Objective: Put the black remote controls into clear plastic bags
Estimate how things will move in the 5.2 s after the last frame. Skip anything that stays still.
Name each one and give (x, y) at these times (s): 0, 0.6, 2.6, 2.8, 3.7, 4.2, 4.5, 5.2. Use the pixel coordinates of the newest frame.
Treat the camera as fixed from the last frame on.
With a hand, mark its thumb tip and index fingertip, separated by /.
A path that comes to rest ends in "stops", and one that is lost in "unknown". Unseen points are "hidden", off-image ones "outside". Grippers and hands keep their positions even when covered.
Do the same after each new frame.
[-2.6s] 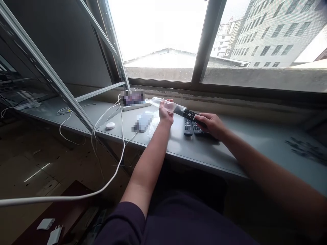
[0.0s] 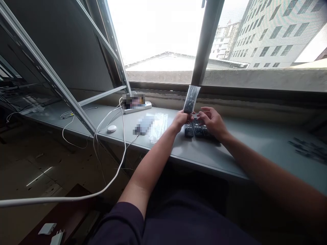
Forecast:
black remote control: (190, 105) (216, 103) (226, 134) stops
clear plastic bag: (191, 103) (217, 103) (231, 138) stops
clear plastic bag: hidden hidden hidden hidden hidden (159, 127) (164, 120) (188, 123)
left hand: (191, 117)/(194, 114) (198, 118)/(200, 121) (187, 114)/(188, 116) (183, 117)/(179, 115) (176, 120)/(165, 118) (175, 119)/(169, 122) (177, 114)/(170, 112) (198, 121)/(209, 109)
right hand: (197, 113)/(200, 110) (200, 110)/(201, 116) (218, 129)/(222, 122) (219, 126)/(224, 121) (224, 119)/(229, 117) (224, 120)/(228, 118) (224, 120)/(228, 118) (209, 127)/(206, 115)

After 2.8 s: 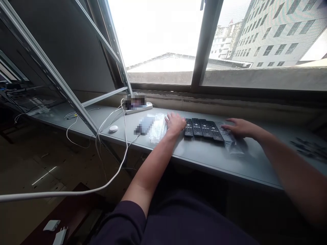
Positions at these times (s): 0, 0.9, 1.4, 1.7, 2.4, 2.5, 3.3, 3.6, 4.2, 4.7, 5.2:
clear plastic bag: hidden hidden (160, 127) (164, 120) (189, 123) (191, 123) (208, 114) (203, 110) (176, 103) (195, 109) (197, 114)
left hand: (183, 117)/(179, 116) (177, 120)/(166, 119) (176, 119)/(170, 122) (177, 115)/(171, 112) (198, 121)/(209, 109) (200, 122)/(209, 111) (192, 114)/(193, 114) (190, 106)/(188, 106) (173, 99)/(173, 98) (193, 110)/(196, 109) (193, 113)/(197, 111)
right hand: (219, 126)/(225, 121) (225, 119)/(230, 117) (225, 120)/(229, 118) (225, 120)/(229, 118) (208, 127)/(206, 115) (208, 124)/(205, 121) (227, 109)/(227, 108) (223, 111)/(224, 111) (215, 115)/(214, 115) (204, 125)/(201, 110) (202, 126)/(197, 114)

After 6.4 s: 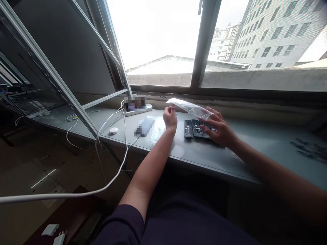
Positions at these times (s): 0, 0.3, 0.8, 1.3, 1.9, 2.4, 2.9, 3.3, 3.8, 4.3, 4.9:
black remote control: (214, 133) (214, 133) (214, 133) (214, 133) (214, 133) (214, 133) (214, 133) (214, 131) (212, 130) (217, 120) (220, 118)
clear plastic bag: (189, 108) (187, 113) (187, 116) (187, 115) (186, 114) (186, 110) stops
left hand: (173, 102)/(175, 109) (172, 102)/(184, 105) (167, 107)/(173, 103) (163, 108)/(172, 104) (181, 108)/(183, 106) (175, 108)/(177, 105) stops
right hand: (201, 128)/(195, 118) (200, 130)/(192, 123) (201, 129)/(195, 123) (202, 127)/(195, 122) (202, 127)/(197, 121) (207, 127)/(205, 124) (209, 126)/(211, 123) (208, 126)/(212, 123) (207, 127)/(213, 120) (213, 114)/(213, 117) (218, 112)/(209, 113)

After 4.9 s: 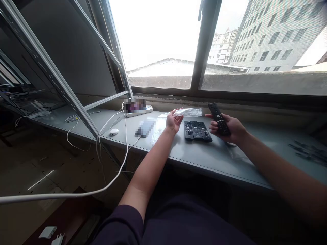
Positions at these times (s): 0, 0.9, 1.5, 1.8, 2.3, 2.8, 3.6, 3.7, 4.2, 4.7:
right hand: (218, 114)/(209, 115) (218, 113)/(211, 116) (221, 113)/(212, 115) (223, 112)/(217, 114) (219, 114)/(213, 115) (222, 112)/(215, 114) (221, 116)/(214, 114) (218, 117)/(215, 114) (210, 121)/(215, 115) (211, 116)/(212, 116)

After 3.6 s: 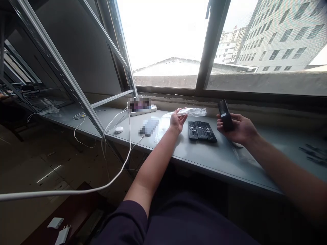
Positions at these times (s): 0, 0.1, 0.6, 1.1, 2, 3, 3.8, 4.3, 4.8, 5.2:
black remote control: (225, 115) (224, 116) (225, 119) (221, 115) (207, 123) (206, 125) (207, 124) (203, 119) (201, 117) (196, 117)
clear plastic bag: (191, 112) (191, 112) (192, 111) (191, 112) (180, 113) (178, 113) (187, 113) (180, 110) (185, 108) (185, 109)
left hand: (179, 109)/(181, 108) (180, 109)/(181, 108) (182, 109)/(182, 107) (181, 109)/(182, 107) (190, 111)/(192, 110) (176, 109)/(179, 105) (197, 115)/(202, 114) (190, 111)/(192, 107) (197, 111)/(198, 110) (192, 110)/(195, 109)
right hand: (227, 116)/(220, 114) (224, 118)/(221, 115) (216, 121)/(220, 115) (216, 116)/(218, 116) (210, 123)/(207, 122) (208, 125)/(206, 124) (208, 123)/(206, 120) (209, 122)/(208, 124) (209, 123)/(208, 126) (205, 126)/(204, 124)

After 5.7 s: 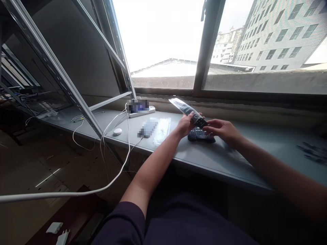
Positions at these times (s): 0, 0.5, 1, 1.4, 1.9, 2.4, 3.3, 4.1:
black remote control: (193, 115) (194, 112) (197, 111) (193, 109) (185, 113) (188, 106) (225, 112) (219, 115)
clear plastic bag: (186, 110) (191, 109) (195, 108) (191, 106) (184, 111) (188, 104) (220, 114) (218, 117)
left hand: (195, 112)/(194, 111) (203, 117)/(201, 114) (208, 121)/(205, 117) (207, 120)/(205, 117) (191, 119)/(190, 115) (192, 121)/(192, 119) (194, 118)/(198, 115) (210, 126)/(209, 130)
right hand: (203, 128)/(203, 126) (205, 126)/(212, 128) (205, 126)/(208, 118) (206, 124)/(208, 119) (209, 121)/(209, 120) unknown

